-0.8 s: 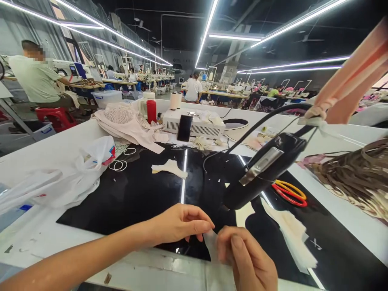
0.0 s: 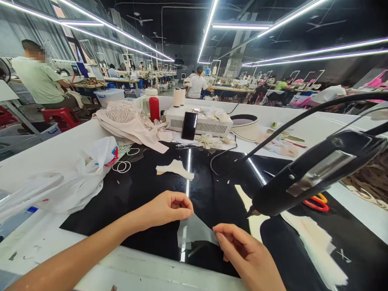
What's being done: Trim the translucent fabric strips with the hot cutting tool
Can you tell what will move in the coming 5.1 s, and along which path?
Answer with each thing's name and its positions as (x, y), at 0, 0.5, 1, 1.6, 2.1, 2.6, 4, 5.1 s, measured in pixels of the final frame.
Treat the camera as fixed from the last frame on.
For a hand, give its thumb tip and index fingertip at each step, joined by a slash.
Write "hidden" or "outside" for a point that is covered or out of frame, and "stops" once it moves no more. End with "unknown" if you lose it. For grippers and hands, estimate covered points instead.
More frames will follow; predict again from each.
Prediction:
translucent fabric strip: (194, 232) (186, 224) (197, 243) (190, 241) (196, 223) (200, 226) stops
left hand: (194, 215)/(190, 217) (189, 207)/(183, 207) (197, 223)/(190, 221) (196, 211)/(190, 222) (193, 223)/(186, 229) (189, 213)/(188, 221) (190, 214)/(191, 215) (181, 210)/(182, 207)
right hand: (216, 232)/(213, 233) (205, 232)/(202, 237) (218, 228)/(209, 221) (200, 231)/(201, 238) (210, 228)/(203, 226) (233, 247)/(222, 240) (338, 287)/(320, 276) (350, 284)/(331, 281)

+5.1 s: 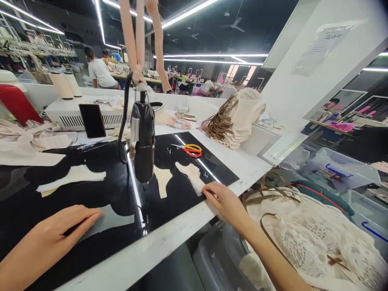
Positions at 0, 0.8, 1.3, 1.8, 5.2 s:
translucent fabric strip: hidden (193, 180) (161, 198) (86, 240) (106, 224)
left hand: (94, 220)/(100, 216) (99, 217)/(105, 218) (104, 216)/(110, 218) (68, 238)/(105, 227) (97, 214)/(99, 222)
right hand: (205, 190)/(201, 194) (207, 158)/(205, 163) unknown

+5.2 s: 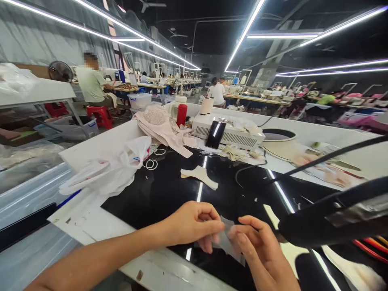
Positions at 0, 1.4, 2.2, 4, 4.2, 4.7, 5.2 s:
black hot cutting tool: (343, 215) (343, 215) (343, 215) (374, 210) (366, 206) (320, 189) (317, 192)
translucent fabric strip: hidden (215, 230) (216, 231) (237, 256) stops
translucent fabric strip: (227, 239) (215, 228) (216, 229) (238, 257) stops
left hand: (234, 229)/(219, 229) (199, 218)/(200, 230) (201, 220)/(203, 232) (228, 257)/(222, 255) (229, 257)/(222, 253) (229, 257)/(223, 252) (226, 255)/(222, 254)
right hand: (241, 230)/(239, 223) (227, 233)/(221, 233) (228, 233)/(222, 235) (342, 219)/(352, 199) (318, 205)/(339, 184) (274, 191)/(294, 177) (268, 197)/(287, 185)

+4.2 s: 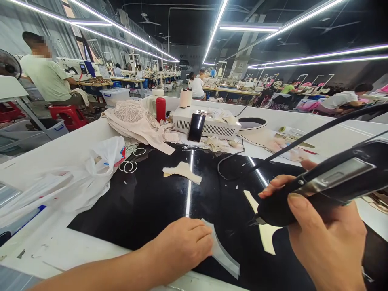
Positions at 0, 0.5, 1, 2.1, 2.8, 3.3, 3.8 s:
black hot cutting tool: (324, 186) (288, 178) (285, 182) (279, 180) (275, 181) (368, 263) outside
left hand: (214, 250)/(208, 247) (214, 251)/(209, 245) (212, 249)/(208, 248) (208, 248)/(209, 247) (210, 246)/(210, 246) (206, 243)/(211, 242) (219, 251)/(222, 257)
right hand: (286, 188)/(300, 165) (248, 182)/(265, 165) (243, 188)/(260, 173) (236, 185)/(251, 172) (238, 183)/(251, 171) (325, 261)/(325, 224) (310, 258)/(323, 231)

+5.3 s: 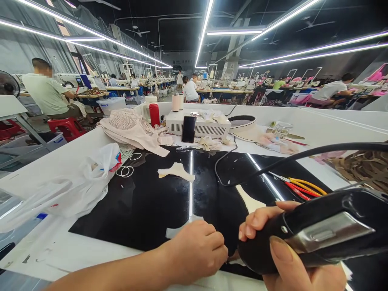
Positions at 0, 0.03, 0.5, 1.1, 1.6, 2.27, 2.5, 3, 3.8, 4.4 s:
black hot cutting tool: (318, 233) (318, 233) (331, 228) (330, 228) (329, 225) (324, 215) (320, 214) (326, 214) (329, 223) (259, 199)
left hand: (223, 251)/(215, 257) (223, 251)/(215, 257) (221, 253)/(219, 258) (221, 254)/(221, 260) (220, 254)/(219, 261) (216, 252)/(216, 258) (219, 254)/(215, 259) (215, 255)/(214, 255) (216, 256)/(212, 262) (165, 248)/(169, 231)
right hand: (267, 229)/(278, 210) (267, 229)/(278, 210) (271, 229)/(282, 208) (270, 230)/(281, 207) (270, 228)/(281, 206) (268, 216)/(281, 196) (265, 216)/(278, 196) (266, 214)/(280, 196) (268, 225)/(280, 203) (222, 208)/(233, 186)

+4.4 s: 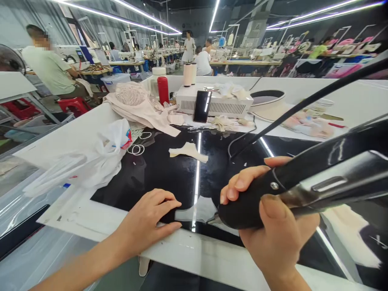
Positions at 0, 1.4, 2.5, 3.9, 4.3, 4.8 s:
black hot cutting tool: (315, 179) (241, 173) (211, 170) (203, 175) (238, 162) (260, 156)
left hand: (177, 220)/(181, 206) (172, 213)/(174, 217) (166, 227)/(173, 220) (163, 217)/(169, 213) (171, 211)/(178, 209) (178, 225)/(197, 201)
right hand: (258, 188)/(269, 164) (206, 182)/(222, 163) (180, 180)/(197, 160) (168, 184)/(185, 166) (208, 163)/(227, 148) (220, 163)/(240, 145)

